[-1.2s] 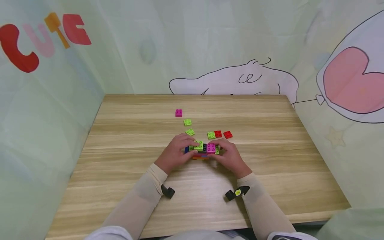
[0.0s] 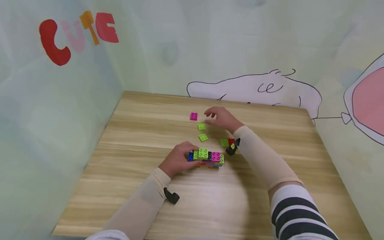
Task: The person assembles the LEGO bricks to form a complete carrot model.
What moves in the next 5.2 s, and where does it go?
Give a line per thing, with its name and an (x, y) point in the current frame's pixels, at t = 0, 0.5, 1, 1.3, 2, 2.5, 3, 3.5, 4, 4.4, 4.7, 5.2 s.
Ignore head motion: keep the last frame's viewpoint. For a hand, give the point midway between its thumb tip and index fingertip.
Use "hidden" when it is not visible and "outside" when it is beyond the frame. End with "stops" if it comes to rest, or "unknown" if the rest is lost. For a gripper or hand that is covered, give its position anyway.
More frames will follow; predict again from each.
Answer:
magenta LEGO brick: (194, 117) (193, 118) (209, 124) (223, 153) (221, 155) (219, 155) stops
red LEGO plate: hidden hidden hidden (244, 143) (244, 143) (244, 143) (242, 141) (226, 153) stops

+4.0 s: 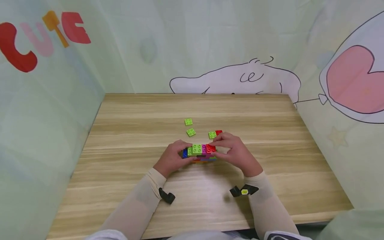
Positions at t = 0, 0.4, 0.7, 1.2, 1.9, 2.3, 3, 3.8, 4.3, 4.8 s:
lime green LEGO plate: (191, 133) (191, 133) (191, 133) (191, 133) (191, 133) (189, 132) (193, 146) stops
left hand: (188, 152) (189, 153) (188, 152) (188, 152) (186, 133) (184, 132) (187, 150) stops

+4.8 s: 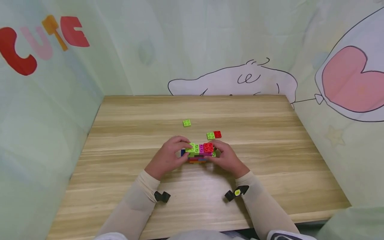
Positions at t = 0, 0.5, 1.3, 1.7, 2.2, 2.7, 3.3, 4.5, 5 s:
red LEGO plate: (217, 135) (218, 135) (220, 132) (202, 144) (199, 147) stops
lime green LEGO plate: (187, 123) (187, 123) (187, 123) (187, 123) (187, 123) (187, 123) (187, 123) (181, 145) (187, 146)
left hand: (183, 151) (184, 154) (184, 155) (184, 155) (184, 155) (184, 157) (177, 129) (175, 148) (181, 151)
right hand: (197, 152) (208, 137) (210, 133) (192, 145) (188, 148) (189, 149) (192, 151) stops

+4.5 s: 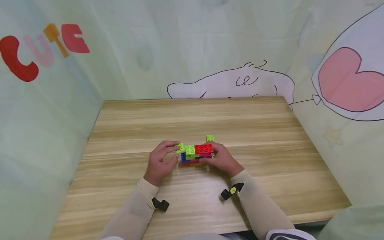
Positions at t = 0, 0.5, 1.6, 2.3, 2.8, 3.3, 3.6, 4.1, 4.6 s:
multicolored LEGO carrot model: (198, 157) (198, 157) (198, 156) (198, 154) (199, 154) (199, 154) (199, 154) (198, 149) (200, 147)
red LEGO plate: (208, 149) (208, 149) (208, 148) (208, 147) (207, 147) (206, 146) (207, 146) (206, 136) (207, 134)
lime green LEGO plate: (190, 149) (191, 150) (192, 150) (192, 147) (192, 147) (192, 147) (192, 147) (190, 135) (192, 134)
red LEGO plate: (199, 149) (199, 149) (200, 149) (200, 147) (199, 147) (199, 147) (199, 146) (198, 135) (200, 134)
lime green LEGO plate: (180, 147) (186, 148) (186, 149) (186, 146) (186, 147) (185, 147) (186, 146) (186, 132) (188, 133)
lime green LEGO plate: (210, 138) (210, 138) (210, 138) (218, 135) (214, 144) (213, 145) (214, 145) (210, 134) (210, 132)
left hand: (174, 150) (180, 153) (183, 152) (185, 154) (185, 154) (185, 154) (183, 155) (180, 148) (182, 149)
right hand: (192, 155) (192, 154) (201, 137) (207, 136) (204, 146) (203, 146) (203, 151) (203, 152) (204, 149)

